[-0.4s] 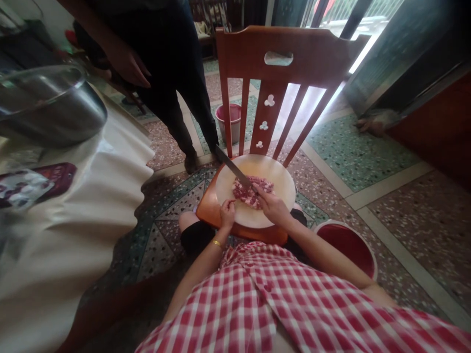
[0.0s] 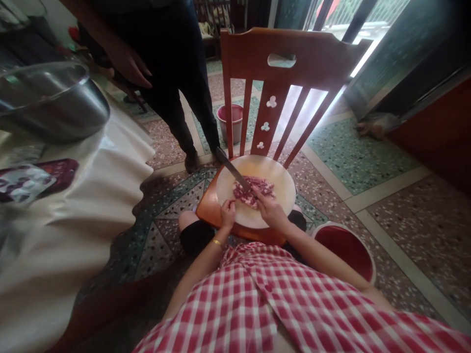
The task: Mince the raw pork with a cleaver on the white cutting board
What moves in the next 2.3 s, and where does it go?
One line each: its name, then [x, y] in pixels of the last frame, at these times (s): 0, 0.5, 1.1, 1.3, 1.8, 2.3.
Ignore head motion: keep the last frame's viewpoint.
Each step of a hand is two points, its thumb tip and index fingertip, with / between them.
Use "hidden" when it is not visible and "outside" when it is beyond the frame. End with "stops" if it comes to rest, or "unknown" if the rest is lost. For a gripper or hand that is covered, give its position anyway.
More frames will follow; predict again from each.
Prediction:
steel cleaver: [234, 171] [279, 185] [266, 183] [252, 186] [244, 170] [249, 194]
left hand: [233, 204]/[236, 202] [233, 204]/[237, 202] [254, 197]/[255, 184] [245, 196]/[246, 188] [234, 197]/[237, 196] [234, 199]/[237, 197]
right hand: [259, 205]/[255, 191] [296, 215]/[295, 204] [279, 212]/[278, 201] [270, 211]/[267, 200] [268, 200]/[264, 186] [263, 208]/[260, 196]

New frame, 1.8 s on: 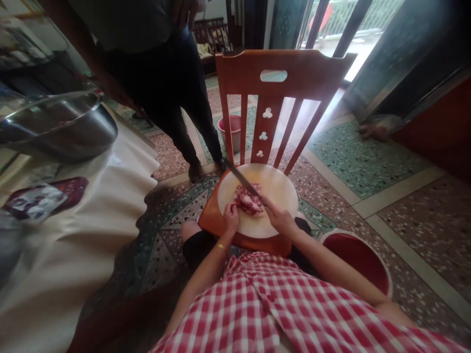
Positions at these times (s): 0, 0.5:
steel cleaver: [242, 179] [249, 202]
right hand: [266, 209]/[262, 194] [263, 217]/[260, 204]

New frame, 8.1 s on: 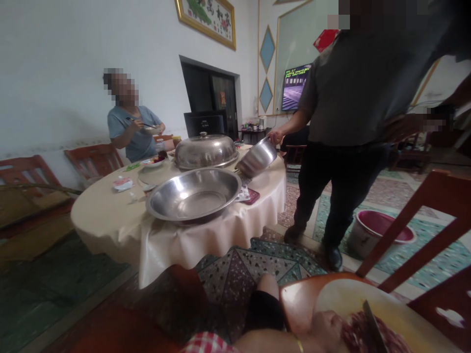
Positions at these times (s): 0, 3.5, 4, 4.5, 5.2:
steel cleaver: hidden hidden outside outside [424, 344]
left hand: [342, 322]/[348, 333] [350, 325]/[353, 340] [354, 321]/[357, 334] stops

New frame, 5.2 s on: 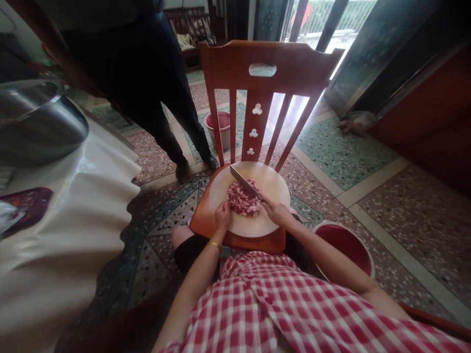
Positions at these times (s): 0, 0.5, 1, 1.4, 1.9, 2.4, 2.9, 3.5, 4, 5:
steel cleaver: [245, 183] [242, 179] [238, 161] [241, 159] [240, 171] [246, 191] [253, 179] [251, 154] [247, 188] [269, 178]
right hand: [263, 204]/[259, 190] [263, 205]/[259, 190] [263, 200]/[260, 183] [264, 198]/[263, 181] [263, 201]/[260, 187] [263, 206]/[259, 194] [273, 199]/[269, 187] [271, 196]/[269, 182] [268, 203]/[264, 191] [282, 192]/[279, 188]

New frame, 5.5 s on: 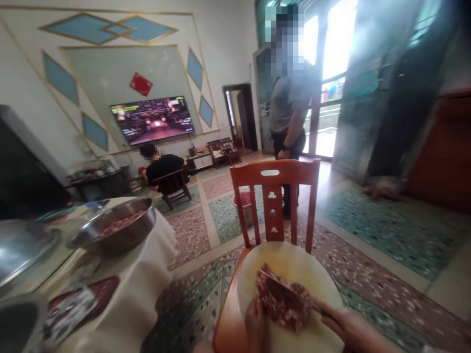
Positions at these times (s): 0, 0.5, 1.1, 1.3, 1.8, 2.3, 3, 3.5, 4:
steel cleaver: [282, 290] [288, 288] [288, 291] [288, 292] [288, 294] [283, 288] [276, 279] [272, 256] hidden
left hand: [259, 299]/[266, 308] [259, 300]/[265, 306] [259, 300]/[266, 308] [260, 299]/[267, 305] [260, 299]/[266, 304] [259, 301]/[264, 313] [259, 301]/[263, 313] [260, 302]/[264, 313] [251, 289]/[254, 289]
right hand: [323, 320]/[312, 301] [319, 327]/[310, 309] [318, 337]/[310, 320] [319, 337]/[310, 320] [318, 337]/[316, 342] unknown

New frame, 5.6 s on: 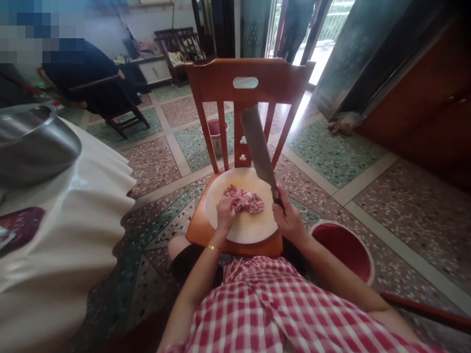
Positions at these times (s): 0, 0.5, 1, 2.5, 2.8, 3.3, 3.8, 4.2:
steel cleaver: [258, 147] [237, 160] [241, 198] [233, 169] [238, 201] [277, 209] [249, 187] [238, 167]
left hand: [233, 205]/[238, 199] [223, 208]/[226, 202] [224, 201]/[227, 196] [224, 217]/[227, 214] [218, 210]/[221, 206] [217, 188]/[220, 189] [232, 206]/[236, 201] [227, 205]/[229, 203]
right hand: [272, 208]/[273, 189] [258, 209]/[255, 192] [256, 213]/[253, 199] [255, 212]/[251, 197] [255, 220]/[250, 209] [291, 237]/[290, 229] [262, 213]/[259, 203] [258, 209]/[256, 194]

